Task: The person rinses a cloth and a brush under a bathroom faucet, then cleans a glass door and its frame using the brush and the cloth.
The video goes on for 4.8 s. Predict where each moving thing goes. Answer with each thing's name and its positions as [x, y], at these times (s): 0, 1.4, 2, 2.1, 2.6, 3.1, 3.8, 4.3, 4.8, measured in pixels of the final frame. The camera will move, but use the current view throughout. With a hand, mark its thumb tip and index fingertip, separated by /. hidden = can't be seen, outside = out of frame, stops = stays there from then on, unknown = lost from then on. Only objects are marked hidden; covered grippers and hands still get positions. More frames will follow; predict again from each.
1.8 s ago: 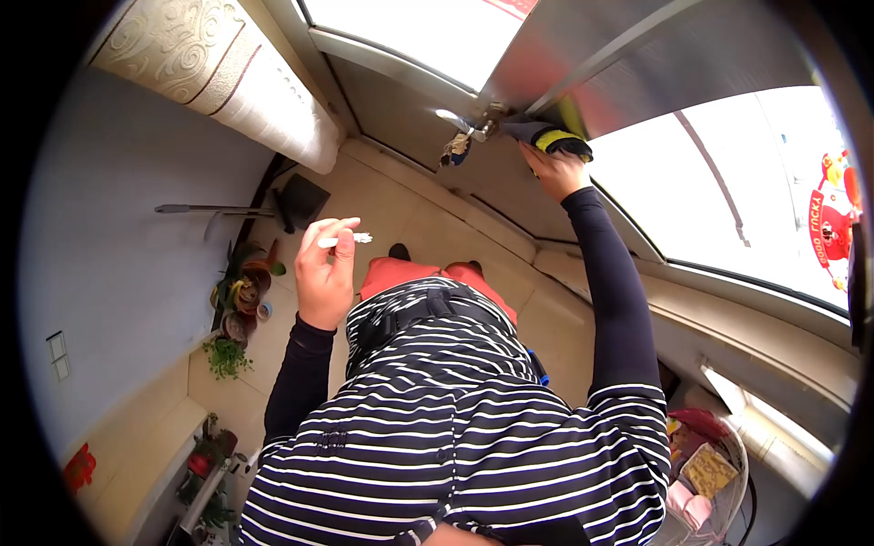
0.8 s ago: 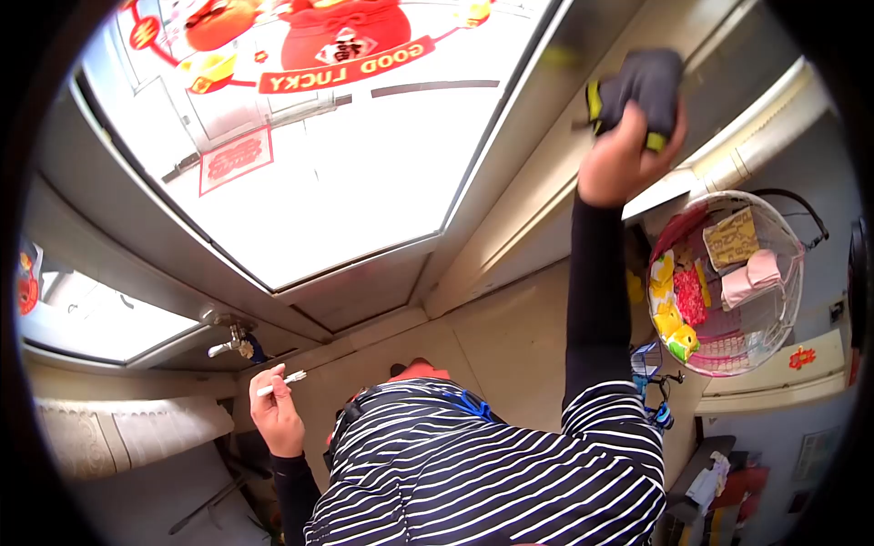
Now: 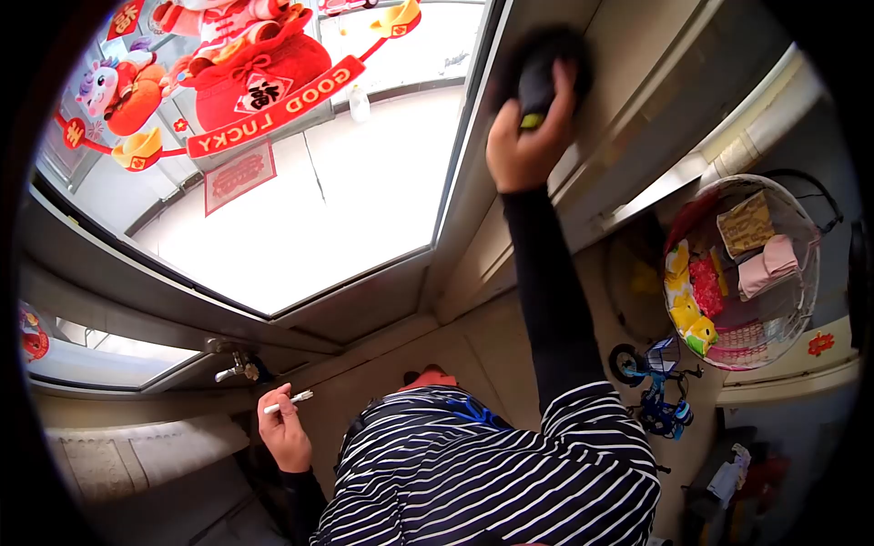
gray and yellow cloth: [544, 75] [424, 304] [348, 425] [353, 433] [457, 447] [626, 399] [657, 267] [640, 190] [642, 191]
small white brush: [291, 401] [292, 395] [316, 438] [326, 445] [445, 432] [623, 381] [659, 256] [644, 178] [647, 181]
left hand: [283, 395]/[288, 388] [297, 399]/[292, 388] [310, 462]/[300, 453] [316, 469]/[308, 460] [422, 456]/[423, 449] [613, 400]/[609, 394] [655, 267]/[649, 266] [645, 193]/[641, 193] [643, 188]/[640, 187]
right hand: [525, 98]/[558, 61] [447, 294]/[426, 281] [360, 410]/[340, 409] [366, 425]/[346, 421] [480, 456]/[463, 434] [642, 401]/[639, 382] [667, 267]/[662, 257] [649, 184]/[644, 180] [657, 184]/[660, 172]

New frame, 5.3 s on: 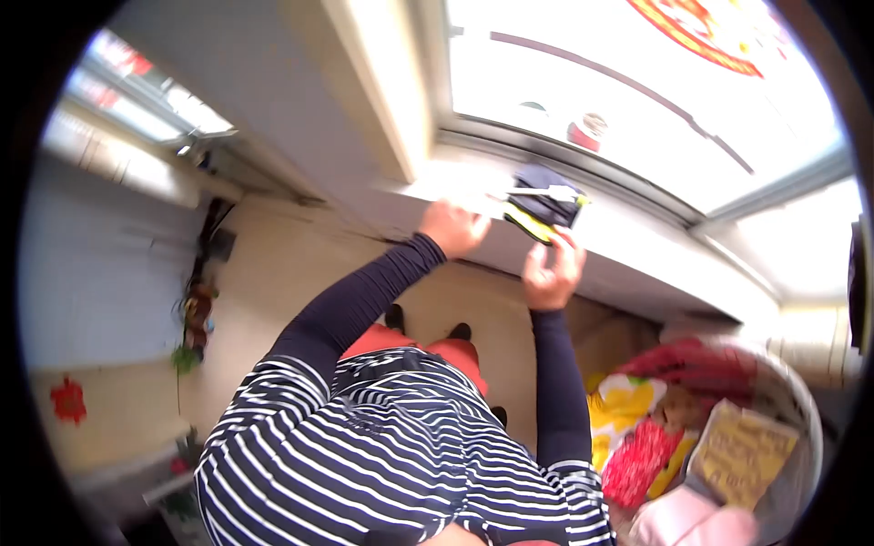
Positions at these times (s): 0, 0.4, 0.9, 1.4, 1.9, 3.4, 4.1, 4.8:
blue hair tie with cream flower: [202, 158] [202, 158] [202, 158] [202, 158] [202, 158] [198, 155] [187, 168] [183, 243]
left hand: [485, 215]/[483, 200] [343, 291]/[342, 292] [235, 309]/[239, 312] [192, 259]/[193, 257] [166, 187]/[167, 186] [189, 148]/[192, 150] [180, 164]/[182, 164] [173, 242]/[175, 241]
right hand: [543, 247]/[550, 235] [431, 279]/[429, 281] [265, 286]/[267, 291] [219, 232]/[221, 230] [194, 178]/[197, 176] [183, 156]/[186, 156] [175, 167]/[177, 168] [166, 249]/[170, 250]

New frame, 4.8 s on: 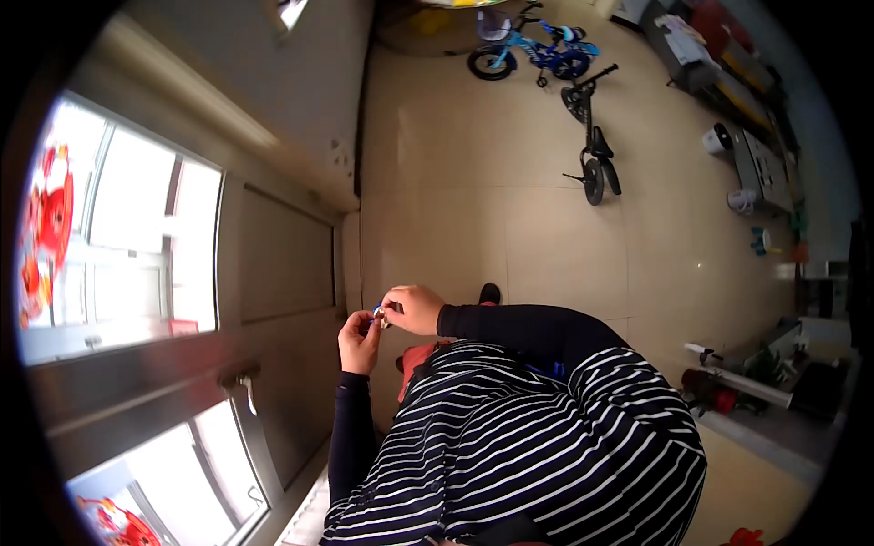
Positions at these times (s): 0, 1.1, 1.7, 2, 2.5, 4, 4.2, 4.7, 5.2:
blue hair tie with cream flower: [380, 315] [561, 111] [562, 112] [559, 104] [565, 107] hidden hidden hidden hidden
left hand: [377, 319]/[375, 316] [561, 100]/[560, 102] [558, 100]/[558, 102] [560, 93]/[559, 95] [564, 92]/[565, 94] [480, 160]/[476, 168] [449, 193]/[449, 200] [401, 184]/[402, 195] [322, 17]/[316, 20]
right hand: [387, 312]/[389, 309] [573, 102]/[573, 104] [569, 105]/[570, 106] [570, 99]/[571, 99] [572, 98]/[573, 99] [483, 97]/[492, 105] [447, 119]/[465, 121] [368, 58]/[391, 68] outside

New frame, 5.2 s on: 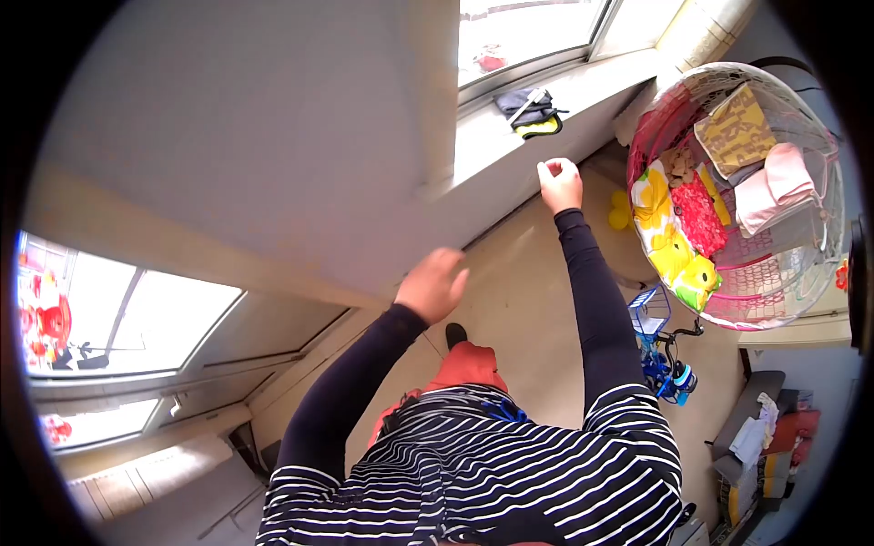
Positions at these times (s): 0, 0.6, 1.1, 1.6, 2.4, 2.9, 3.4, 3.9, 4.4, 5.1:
gray and yellow cloth: [530, 113] [530, 113] [521, 108] [516, 111] [303, 368] [215, 401] [94, 386] [102, 387] [110, 388] [112, 402]
small white brush: [524, 106] [526, 103] [515, 132] [441, 215] [243, 475] [209, 490] [160, 468] [134, 456] [141, 458] [141, 467]
left hand: [463, 274]/[458, 260] [516, 123]/[510, 122] [507, 161]/[504, 161] [434, 250]/[433, 244] [258, 490]/[257, 479] [226, 504]/[225, 496] [176, 483]/[172, 473] [147, 470]/[143, 460] [154, 473]/[151, 464] [156, 482]/[152, 472]
right hand: [540, 165]/[547, 170] [567, 148]/[569, 148] [525, 125]/[535, 96] [524, 118]/[514, 102] [287, 380]/[281, 381] [199, 416]/[193, 398] [88, 411]/[80, 395] unknown

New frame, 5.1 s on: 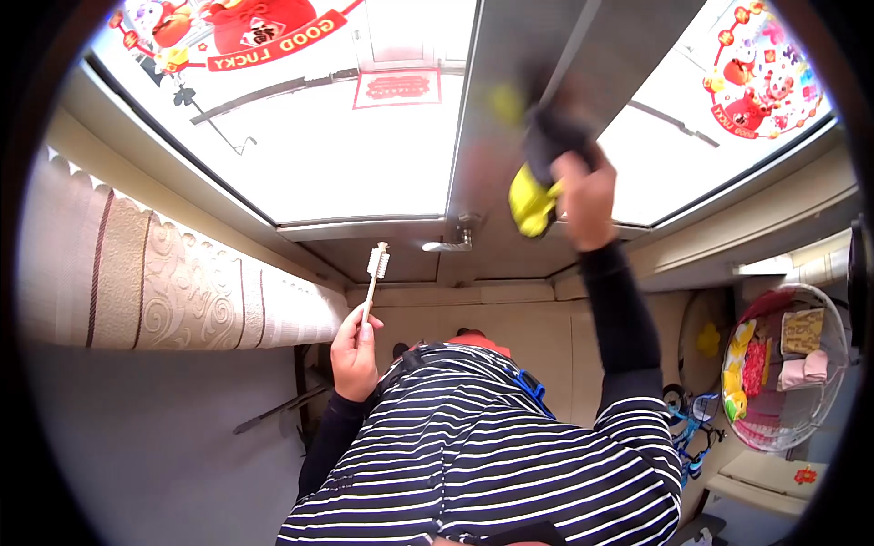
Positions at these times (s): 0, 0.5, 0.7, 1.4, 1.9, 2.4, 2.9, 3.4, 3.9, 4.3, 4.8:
gray and yellow cloth: [546, 167] [520, 102] [505, 70] [535, 124] outside [499, 204] [532, 163] [573, 113] hidden outside [507, 221]
small white brush: [373, 281] [373, 282] [375, 279] [362, 290] [364, 279] [368, 270] [401, 267] [457, 203] [564, 159] [526, 205] [475, 247]
left hand: [367, 325]/[367, 302] [368, 323]/[369, 302] [370, 320]/[369, 298] [357, 326]/[359, 307] [355, 317]/[359, 299] [359, 311]/[361, 292] [392, 305]/[395, 284] [437, 258]/[439, 233] [521, 234]/[522, 196] [494, 269]/[499, 239] [456, 296]/[457, 272]

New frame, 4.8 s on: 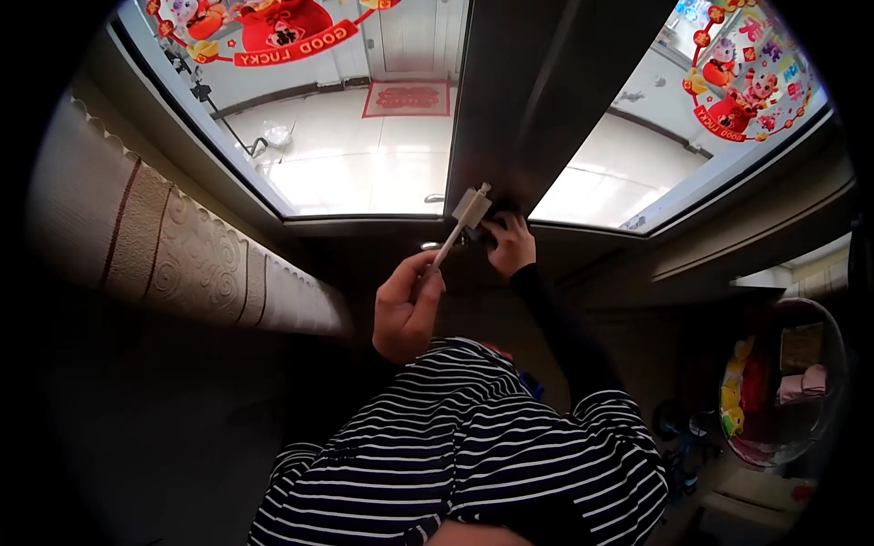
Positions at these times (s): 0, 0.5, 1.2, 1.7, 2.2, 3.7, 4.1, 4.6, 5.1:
gray and yellow cloth: [497, 221] [462, 251] [461, 237] [477, 298] [463, 270] [465, 240] [494, 271] [489, 289] [471, 274]
small white brush: [456, 232] [421, 252] [411, 255] [394, 266] [402, 267] [393, 275] [408, 251] [422, 232] [418, 233]
left hand: [437, 276]/[439, 254] [407, 276]/[409, 268] [400, 279]/[401, 272] [386, 291]/[389, 282] [393, 292]/[392, 283] [386, 304]/[385, 292] [396, 271]/[395, 264] [412, 251]/[409, 247] [409, 248]/[407, 244]
right hand: [492, 240]/[486, 222] [468, 266]/[465, 242] [449, 242]/[451, 231] [483, 289]/[482, 284] [463, 240]/[463, 245] [463, 252]/[457, 234] [495, 259]/[497, 249] [491, 280]/[493, 269] [471, 264]/[476, 254]

